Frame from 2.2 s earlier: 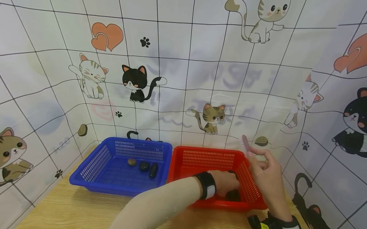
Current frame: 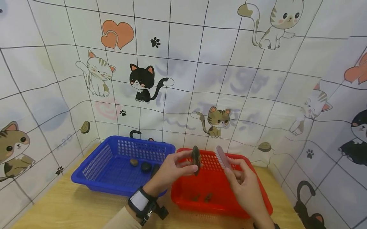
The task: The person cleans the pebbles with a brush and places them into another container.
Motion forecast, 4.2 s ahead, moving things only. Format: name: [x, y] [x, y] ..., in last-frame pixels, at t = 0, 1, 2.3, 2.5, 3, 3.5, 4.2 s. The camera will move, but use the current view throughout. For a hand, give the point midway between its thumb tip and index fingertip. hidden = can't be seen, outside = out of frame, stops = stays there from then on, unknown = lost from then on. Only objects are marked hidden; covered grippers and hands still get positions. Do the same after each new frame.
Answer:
dark oval pebble: [196, 160] [198, 160] [196, 160] [195, 159] [197, 160] [199, 165] [200, 167]
small pink brush: [224, 160] [210, 164] [208, 165] [206, 166] [210, 164] stops
right hand: [227, 164] [212, 169] [210, 170] [209, 172] [212, 170] stops

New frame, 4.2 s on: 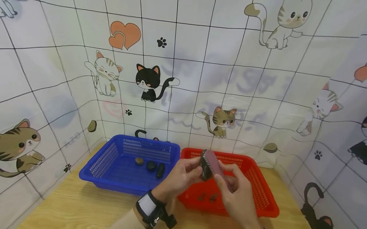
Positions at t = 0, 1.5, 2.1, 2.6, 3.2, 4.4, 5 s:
dark oval pebble: [205, 167] [199, 156] [204, 162] [200, 157] [208, 169] [204, 167] [206, 165]
small pink brush: [214, 165] [223, 160] [219, 161] [221, 160] [214, 162] [210, 164] [217, 162]
left hand: [210, 161] [203, 152] [208, 158] [205, 153] [212, 162] [206, 159] [209, 159]
right hand: [217, 171] [225, 165] [221, 168] [225, 166] [216, 169] [214, 169] [218, 169]

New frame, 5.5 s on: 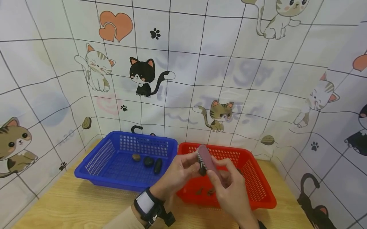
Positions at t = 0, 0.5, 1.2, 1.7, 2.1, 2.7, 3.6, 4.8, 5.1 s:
dark oval pebble: [202, 165] [196, 151] [195, 151] [195, 152] [196, 152] [193, 152] [191, 153] [193, 154] [196, 157]
small pink brush: [207, 160] [205, 162] [212, 159] [214, 156] [213, 158] [208, 162] [211, 158] [206, 161] [205, 160]
left hand: [208, 157] [202, 151] [198, 147] [198, 150] [199, 150] [199, 152] [194, 148] [194, 147] [198, 151]
right hand: [210, 167] [208, 169] [216, 165] [218, 163] [217, 163] [212, 166] [215, 164] [211, 167] [210, 167]

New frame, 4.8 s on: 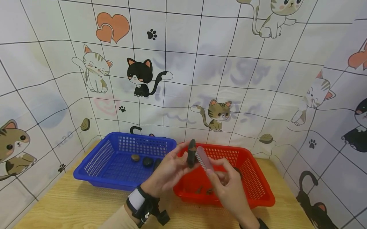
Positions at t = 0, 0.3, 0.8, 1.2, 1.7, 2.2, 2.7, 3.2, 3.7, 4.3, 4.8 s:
dark oval pebble: [192, 153] [194, 157] [195, 157] [191, 153] [200, 166] [201, 166] [200, 164] [198, 162] [194, 156] [193, 155] [199, 162]
left hand: [192, 147] [196, 150] [197, 151] [192, 147] [202, 155] [202, 156] [200, 154] [199, 154] [196, 151] [194, 151] [199, 154]

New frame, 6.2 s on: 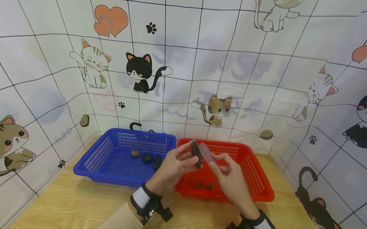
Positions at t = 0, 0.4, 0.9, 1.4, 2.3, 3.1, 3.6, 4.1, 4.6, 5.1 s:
dark oval pebble: [196, 154] [191, 148] [194, 150] [196, 151] [199, 156] [196, 152] [195, 151] [201, 158] [198, 155] [200, 159]
small pink brush: [207, 155] [205, 155] [206, 155] [207, 155] [207, 154] [204, 158] [205, 158] [208, 154] [205, 146] [205, 148]
left hand: [198, 148] [190, 144] [194, 145] [196, 146] [200, 148] [199, 148] [197, 147] [203, 151] stops

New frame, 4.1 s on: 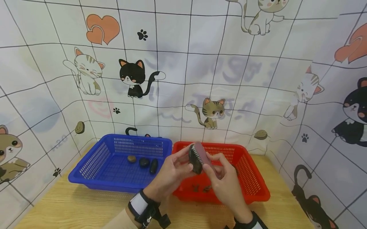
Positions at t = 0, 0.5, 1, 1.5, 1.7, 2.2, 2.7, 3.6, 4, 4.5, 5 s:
dark oval pebble: [195, 160] [192, 157] [194, 161] [190, 160] [191, 156] [191, 153] [190, 155] [131, 149] [119, 162] hidden hidden
small pink brush: [202, 156] [198, 149] [199, 150] [193, 153] [199, 148] [216, 147] [216, 147] [221, 144] [224, 143] [228, 141] [233, 139]
left hand: [197, 154] [194, 151] [196, 153] [193, 151] [192, 150] [195, 150] [196, 154] [135, 154] [125, 162] [126, 154] [157, 145]
right hand: [206, 164] [201, 156] [202, 158] [197, 159] [202, 152] [219, 152] [220, 151] [225, 148] [229, 148] [232, 146] [237, 145]

